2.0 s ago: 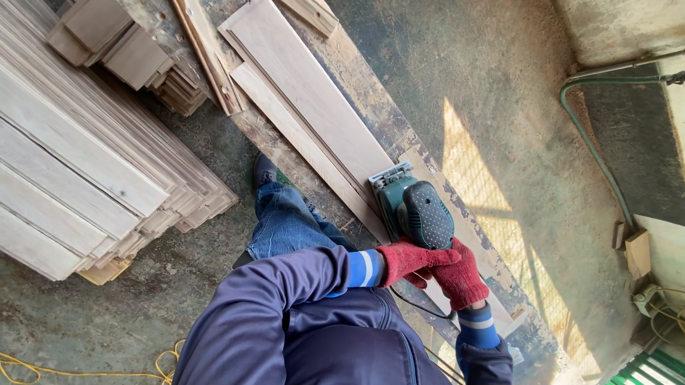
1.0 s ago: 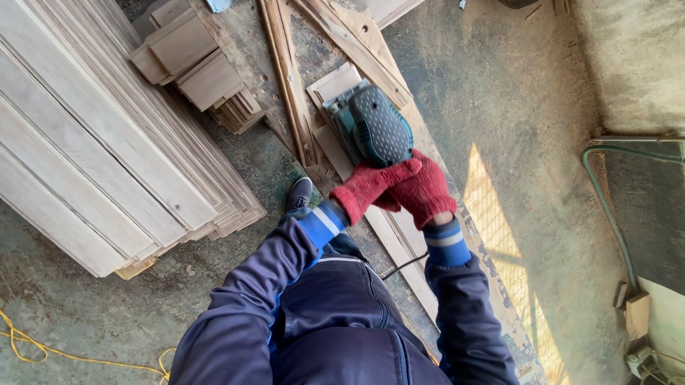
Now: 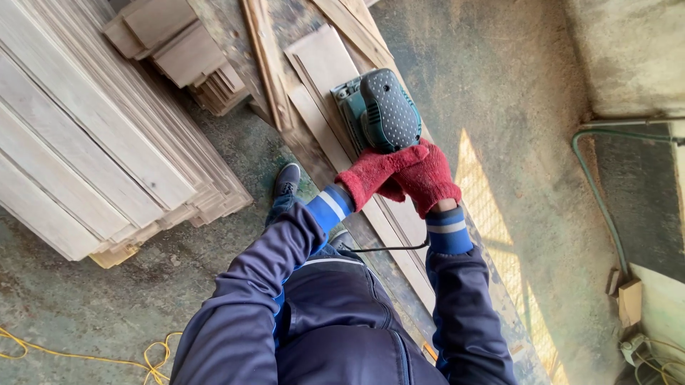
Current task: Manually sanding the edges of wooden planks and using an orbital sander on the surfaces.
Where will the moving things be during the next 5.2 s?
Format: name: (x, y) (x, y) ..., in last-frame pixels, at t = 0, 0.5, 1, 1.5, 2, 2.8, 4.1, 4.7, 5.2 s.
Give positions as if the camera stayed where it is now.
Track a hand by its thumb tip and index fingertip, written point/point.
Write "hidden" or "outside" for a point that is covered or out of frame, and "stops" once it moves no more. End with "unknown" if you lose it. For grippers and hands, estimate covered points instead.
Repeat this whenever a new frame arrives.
teal orbital sander: (381, 111) (435, 233) (468, 301) (457, 259) (420, 188) (414, 189) outside (346, 10) (400, 120)
left hand: (428, 160)/(408, 165) (481, 288)/(457, 287) (492, 366)/(481, 357) (496, 322)/(476, 313) (458, 230)/(440, 233) (455, 233)/(437, 239) outside/(359, 24) (383, 43)/(377, 70) (431, 153)/(420, 163)
right hand: (392, 158)/(399, 151) (445, 270)/(448, 261) (463, 339)/(472, 339) (464, 296)/(461, 298) (437, 228)/(433, 220) (419, 228)/(429, 220) (353, 21)/(364, 30) (374, 56)/(383, 66) (421, 162)/(425, 165)

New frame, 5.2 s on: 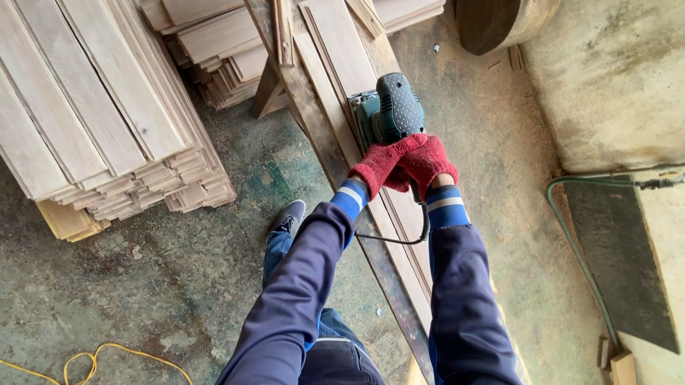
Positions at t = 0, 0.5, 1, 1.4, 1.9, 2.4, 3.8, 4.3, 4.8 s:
teal orbital sander: (392, 111) (424, 226) (457, 304) (458, 315) (427, 242) (377, 126) (375, 124) (418, 231) (455, 320)
left hand: (420, 139)/(410, 156) (460, 263)/(446, 270) (491, 348)/(475, 348) (496, 362)/(481, 360) (465, 279)/(450, 286) (414, 145)/(402, 166) (405, 158)/(394, 172) (446, 263)/(428, 265) (492, 376)/(469, 372)
right hand: (411, 146)/(414, 156) (451, 245)/(441, 250) (464, 337)/(464, 344) (465, 353)/(469, 358) (427, 285)/(446, 277) (389, 154)/(395, 155) (382, 162)/(397, 161) (433, 256)/(447, 226) (474, 351)/(464, 356)

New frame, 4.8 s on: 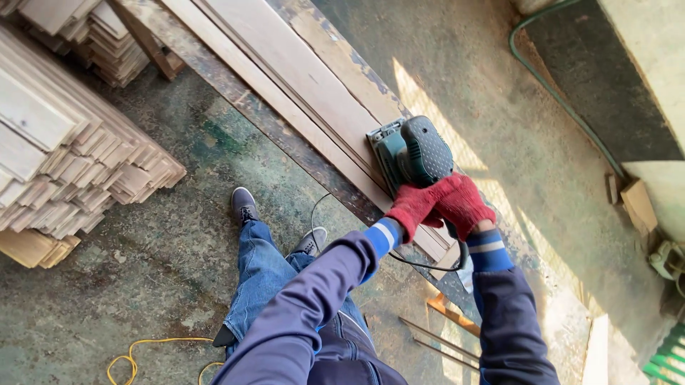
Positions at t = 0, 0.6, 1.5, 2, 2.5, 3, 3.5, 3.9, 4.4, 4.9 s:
teal orbital sander: (415, 153) (421, 176) (312, 35) (359, 85) (429, 167) (451, 206) (404, 159) (431, 188) (468, 218) (416, 183)
left hand: (455, 178)/(441, 193) (468, 201)/(452, 210) (354, 53)/(351, 62) (404, 112)/(397, 119) (478, 198)/(460, 204) (499, 239)/(484, 245) (455, 190)/(433, 193) (482, 213)/(466, 225) (516, 253)/(499, 262) (467, 210)/(452, 221)
right hand: (442, 175)/(438, 188) (443, 215)/(451, 205) (336, 71)/(344, 76) (384, 122)/(391, 124) (459, 194)/(453, 198) (481, 230)/(479, 241) (430, 187)/(424, 175) (455, 213)/(463, 225) (489, 250)/(490, 257) (440, 214)/(444, 212)

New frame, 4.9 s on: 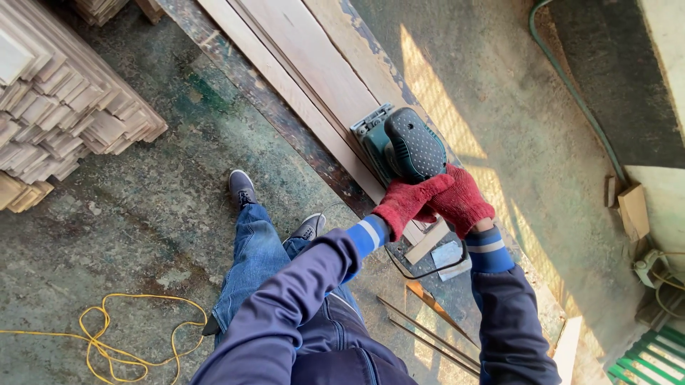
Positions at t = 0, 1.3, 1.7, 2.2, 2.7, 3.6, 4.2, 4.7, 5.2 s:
teal orbital sander: (405, 148) outside outside (359, 77) (411, 154) (497, 244) (495, 314) (488, 307) (488, 307)
small pale blue sandpaper piece: (449, 259) (449, 259) (449, 259) (449, 259) (449, 259) (449, 259) (449, 259) (442, 265) (413, 184)
left hand: (453, 177)/(438, 191) outside (323, 1)/(336, 33) (391, 101)/(384, 122) (447, 193)/(433, 203) (537, 304)/(511, 287) (397, 209)/(395, 198) (252, 52)/(245, 11) (263, 57)/(246, 18)
right hand: (426, 181)/(430, 180) outside (318, 27)/outside (372, 120)/(388, 107) (425, 193)/(432, 196) (498, 283)/(503, 289) (482, 330)/(487, 340) (438, 279)/(444, 261) (397, 189)/(405, 181)

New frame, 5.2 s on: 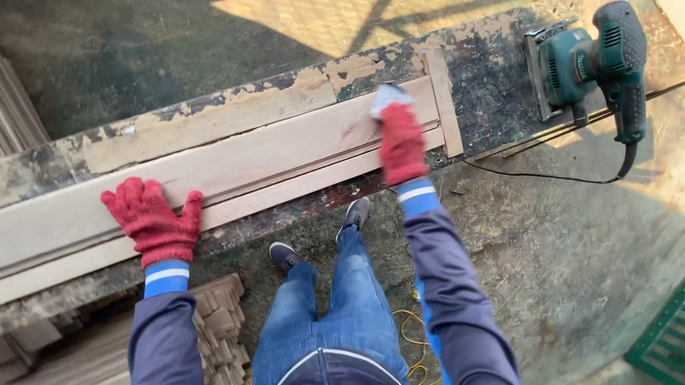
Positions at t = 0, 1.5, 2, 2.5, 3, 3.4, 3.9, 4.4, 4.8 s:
small pale blue sandpaper piece: (392, 104) (384, 131) (436, 125) (407, 128) (398, 115) (430, 103) (384, 123) (414, 128) (421, 115)
left hand: (200, 190)/(159, 189) (193, 197)/(146, 166) (194, 197)/(148, 167) (195, 195)/(149, 167) (194, 199)/(149, 168) (194, 199)/(149, 168) (190, 199)/(144, 170) (190, 197)/(146, 169) (193, 199)/(148, 174)
right hand: (387, 121)/(384, 110) (371, 140)/(366, 145) (418, 134)/(429, 121) (387, 129)/(401, 127) (381, 119)/(392, 113) (415, 114)/(424, 98) (371, 136)/(369, 132) (399, 134)/(411, 125) (404, 118)/(418, 114)

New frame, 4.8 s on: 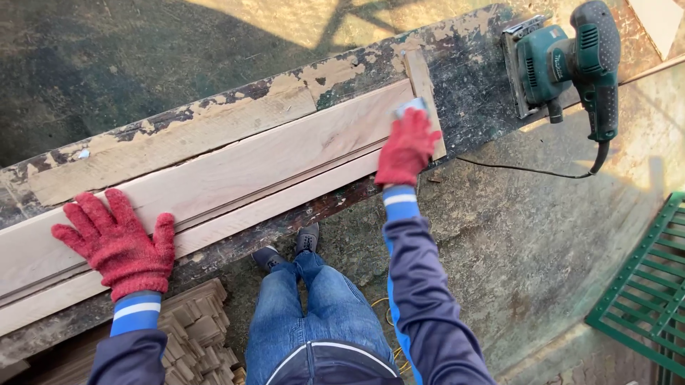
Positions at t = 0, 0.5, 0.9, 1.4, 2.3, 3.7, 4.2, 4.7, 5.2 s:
small pale blue sandpaper piece: (412, 112) (376, 106) (237, 169) (218, 188) (389, 135) (358, 137) (123, 198) outside (8, 244)
left hand: (169, 211)/(113, 187) (167, 212)/(109, 183) (168, 212)/(111, 182) (168, 213)/(112, 182) (171, 208)/(115, 178) outside outside outside outside
right hand: (396, 117)/(410, 112) (368, 122)/(363, 113) (243, 186)/(232, 162) (218, 209)/(212, 180) (370, 142)/(380, 140) (343, 141)/(351, 139) (122, 217)/(115, 192) outside (25, 254)/outside

